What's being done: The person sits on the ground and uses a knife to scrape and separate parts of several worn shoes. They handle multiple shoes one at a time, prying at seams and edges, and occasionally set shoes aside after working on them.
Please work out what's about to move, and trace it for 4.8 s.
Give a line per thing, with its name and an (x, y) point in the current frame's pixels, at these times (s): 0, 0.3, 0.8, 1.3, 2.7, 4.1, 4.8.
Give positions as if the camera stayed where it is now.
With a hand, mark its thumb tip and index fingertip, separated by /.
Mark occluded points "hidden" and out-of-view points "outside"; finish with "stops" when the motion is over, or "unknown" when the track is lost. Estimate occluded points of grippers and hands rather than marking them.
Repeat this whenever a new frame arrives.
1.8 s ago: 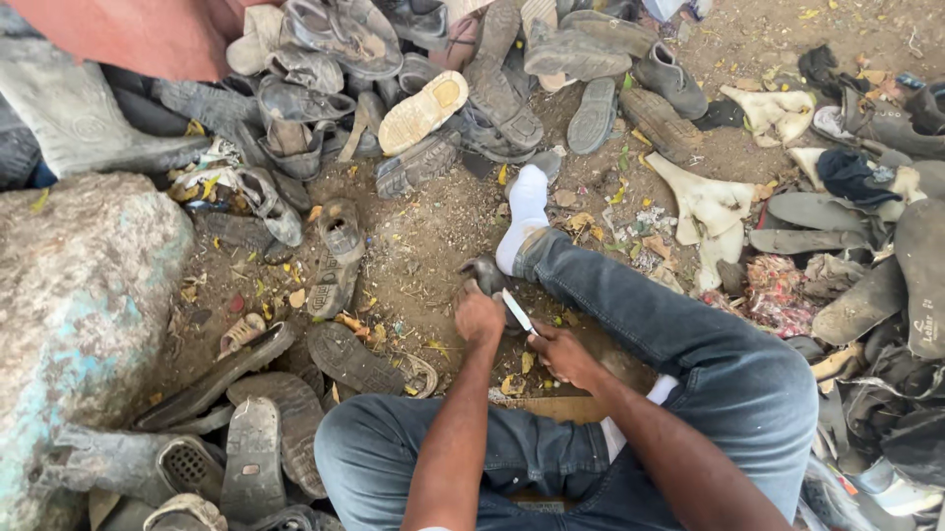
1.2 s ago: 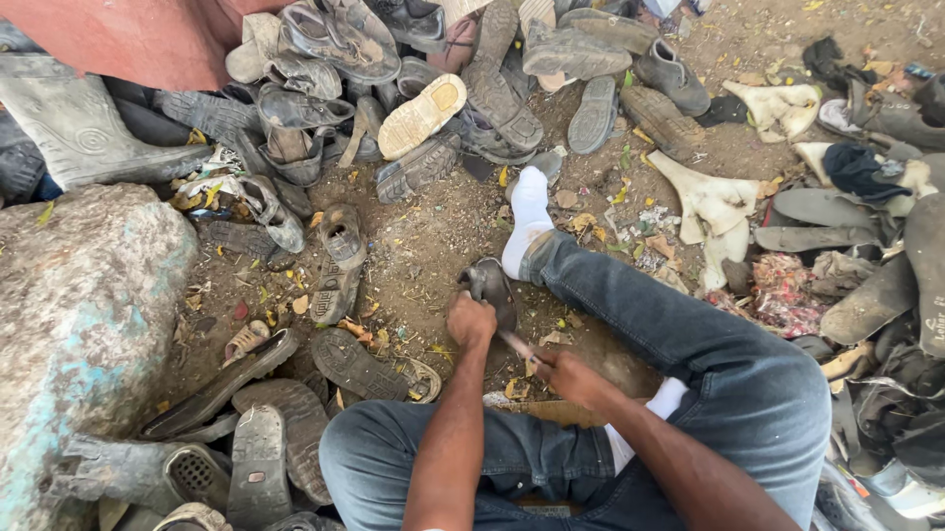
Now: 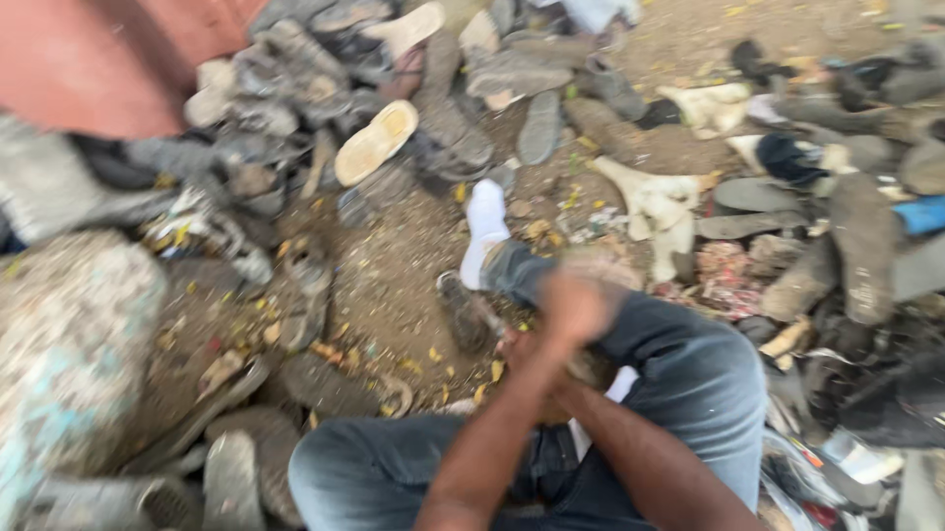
knife with blue and white handle: (495, 323) (488, 313) (499, 285) (490, 293) (485, 286) (463, 302) (470, 315)
dark sole with pale rim: (462, 311) (459, 301) (252, 370) outside hidden hidden hidden
dusty grey-brown shoe upper: (309, 265) (309, 265) (309, 265) (309, 265) (445, 277) (462, 286) (460, 285)
left hand: (613, 285)/(587, 255) (467, 310)/(454, 326) (275, 408)/(280, 402) (281, 386)/(267, 383) (454, 311)/(440, 306) (456, 322)/(457, 310) (451, 319)/(451, 308)
right hand: (493, 344)/(489, 328) (495, 335)/(495, 314) (504, 309)/(508, 300) (492, 312)/(494, 304) (493, 316)/(493, 290) (492, 347)/(482, 306) (500, 361)/(490, 319)

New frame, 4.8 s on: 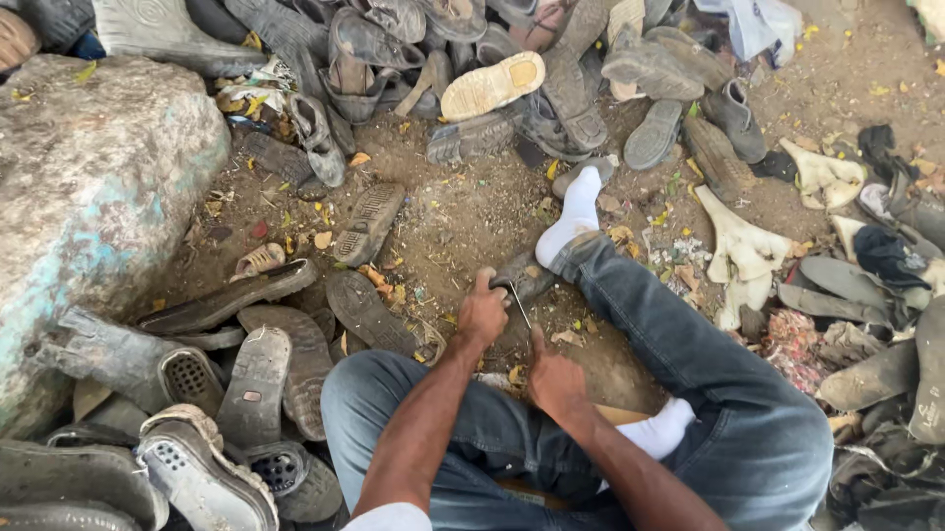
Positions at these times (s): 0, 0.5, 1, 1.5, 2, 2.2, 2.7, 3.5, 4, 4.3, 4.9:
knife with blue and white handle: (521, 308) (520, 314) (517, 312) (512, 317) (513, 338) (523, 347) (529, 354) (536, 360) (549, 362) (560, 374) (555, 325)
dusty grey-brown shoe upper: (521, 276) (519, 274) (520, 274) (520, 278) (524, 285) (532, 291) (540, 298) (552, 302) (555, 310) (556, 309) (502, 275)
left hand: (501, 306)/(505, 295) (501, 292)/(502, 285) (505, 294)/(502, 286) (508, 297)/(504, 289) (522, 307)/(515, 300) (533, 312)/(529, 302) (547, 318)/(547, 314) (555, 305)/(560, 301) (538, 323)/(556, 313) (548, 335)/(548, 336) (560, 292)/(555, 281)
right hand: (537, 364)/(540, 320) (528, 359)/(537, 323) (521, 333)/(523, 318) (514, 334)/(505, 333) (511, 351)/(505, 352) (518, 362)/(514, 359) (525, 377)/(536, 355) (526, 374)/(539, 355) (540, 365)/(542, 356) (552, 375)/(550, 372) (558, 341)/(555, 338)

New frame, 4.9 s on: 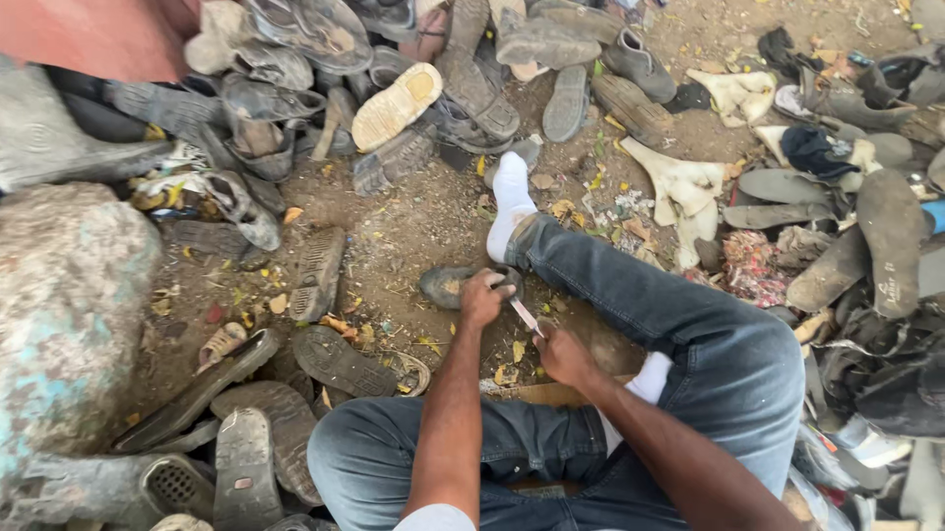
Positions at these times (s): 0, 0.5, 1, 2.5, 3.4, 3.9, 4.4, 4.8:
knife with blue and white handle: (526, 317) (520, 317) (522, 298) (500, 315) (521, 310) (517, 335) (517, 357) (518, 360)
dusty grey-brown shoe upper: (461, 286) (462, 291) (474, 290) (474, 288) (492, 275) (485, 284) stops
left hand: (520, 285)/(513, 276) (511, 262)/(496, 259) (509, 288)/(506, 281) (489, 266)/(483, 259) (514, 284)/(490, 273) (507, 285)/(485, 279) (503, 276)/(483, 274) (496, 267)/(479, 272)
right hand: (533, 332)/(530, 330) (521, 336)/(521, 328) (529, 319)/(529, 298) (516, 354)/(518, 344) (512, 308)/(515, 302) (518, 347)/(521, 346) (516, 363)/(519, 361) (514, 371)/(517, 361)

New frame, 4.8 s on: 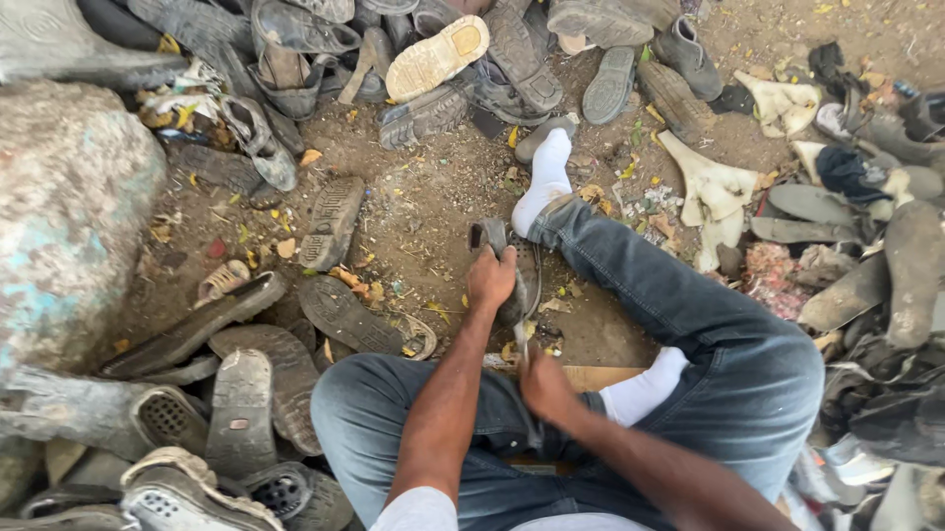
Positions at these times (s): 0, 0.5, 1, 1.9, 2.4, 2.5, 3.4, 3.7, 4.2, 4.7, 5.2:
knife with blue and white handle: (523, 341) (538, 351) (534, 336) (506, 250) (513, 275) (515, 279) (527, 322) (540, 322) (561, 321) (543, 319) (524, 300)
dusty grey-brown shoe upper: (499, 265) (509, 265) (505, 270) (486, 286) (487, 287) (489, 287) (478, 308) (477, 318) (482, 304) (493, 304) (519, 226)
left hand: (513, 245)/(493, 248) (511, 242)/(500, 253) (501, 242)/(504, 248) (504, 265)/(483, 253) (505, 265)/(496, 264) (503, 268)/(495, 264) (495, 283)/(484, 280) (478, 290)/(466, 288) (508, 282)/(491, 254) (520, 291)/(513, 262) (540, 215)/(542, 201)
right hand: (518, 351)/(522, 341) (533, 371)/(541, 354) (526, 356)/(532, 351) (518, 271)/(511, 243) (531, 309)/(525, 280) (543, 320)/(533, 283) (552, 355)/(541, 327) (552, 352)/(554, 349) (575, 340)/(571, 327) (562, 340)/(557, 318) (539, 336)/(547, 335)

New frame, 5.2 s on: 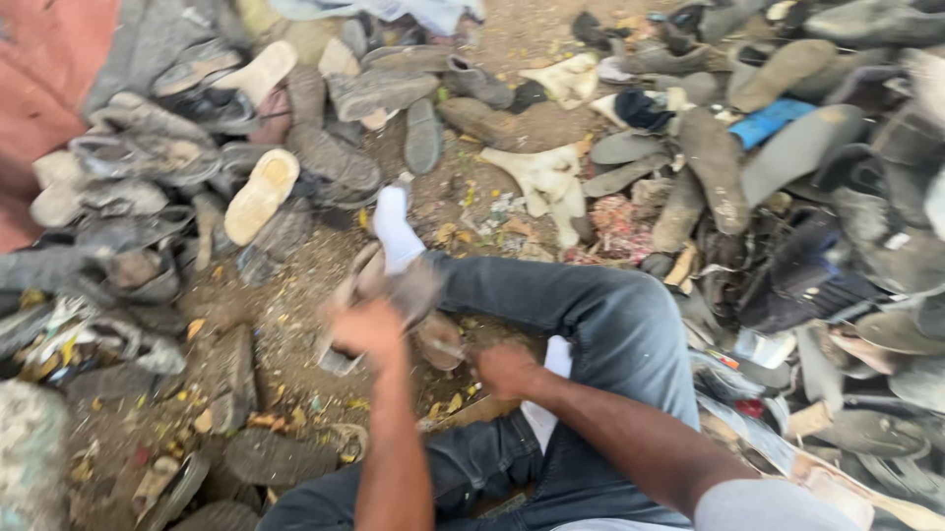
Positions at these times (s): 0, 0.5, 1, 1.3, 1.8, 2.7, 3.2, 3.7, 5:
knife with blue and white handle: (447, 350) (453, 327) (459, 304) (455, 303) (447, 320) outside outside outside outside
brown shoe sole: (437, 341) (427, 332) (418, 325) (272, 440) hidden hidden hidden hidden hidden
left hand: (391, 283)/(385, 272) (458, 289)/(453, 285) (419, 340)/(428, 340) (328, 459)/(327, 448) (240, 424)/(222, 425) (361, 328)/(365, 319) (370, 318)/(374, 311) (369, 321)/(373, 314) (377, 312)/(380, 308)
right hand: (475, 375)/(485, 368) (478, 361)/(486, 356) (481, 328)/(477, 301) (477, 325)/(468, 300) (468, 334)/(465, 318) outside outside outside outside

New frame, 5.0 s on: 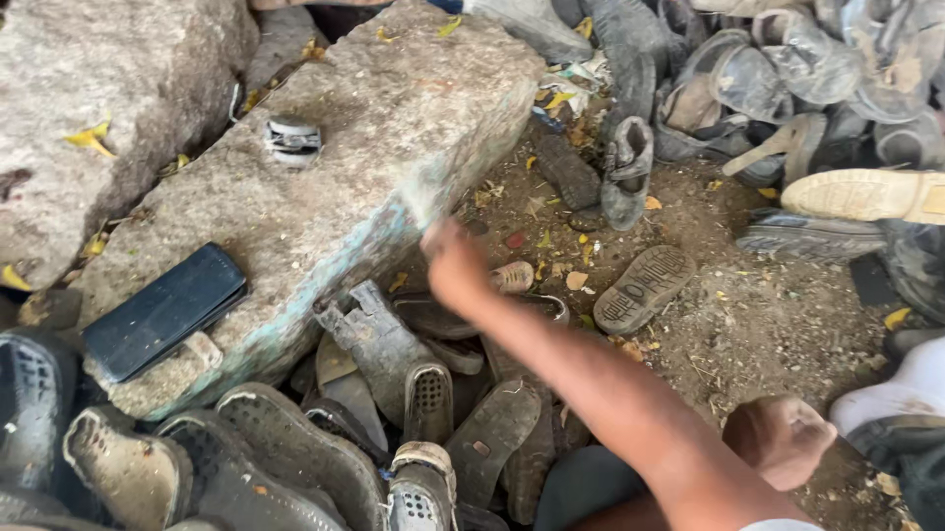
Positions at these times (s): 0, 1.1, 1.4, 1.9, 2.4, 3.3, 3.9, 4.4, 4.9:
knife with blue and white handle: (422, 199) (602, 180) (800, 158) (813, 307) outside outside outside outside outside
white shoe with cream sole: (871, 196) (871, 196) (888, 200) (882, 297) (901, 380) stops
black shoe with grey ridged sole: (815, 236) (815, 236) (815, 236) (773, 305) (829, 316) stops
olive-brown shoe with patterned tread: (644, 289) (644, 289) (644, 289) (687, 286) (768, 348) stops
small grey sneaker: (626, 173) (626, 173) (626, 173) (626, 173) (634, 163) (844, 281) stops
dusty dark grey leather shoe: (632, 86) (632, 86) (632, 86) (632, 86) (632, 86) (603, 145) (814, 400) (788, 420) (862, 454)
left hand: (788, 416)/(780, 405) (810, 456)/(789, 437) (766, 423)/(743, 406) (673, 338)/(635, 264) (584, 158)/(523, 157) (648, 163)/(587, 178) (728, 451)/(728, 422) (722, 453)/(712, 446) (795, 478)/(797, 455)
right hand: (438, 244)/(435, 241) (619, 256)/(630, 209) (840, 199)/(833, 176) (838, 320)/(833, 288) outside outside outside outside outside

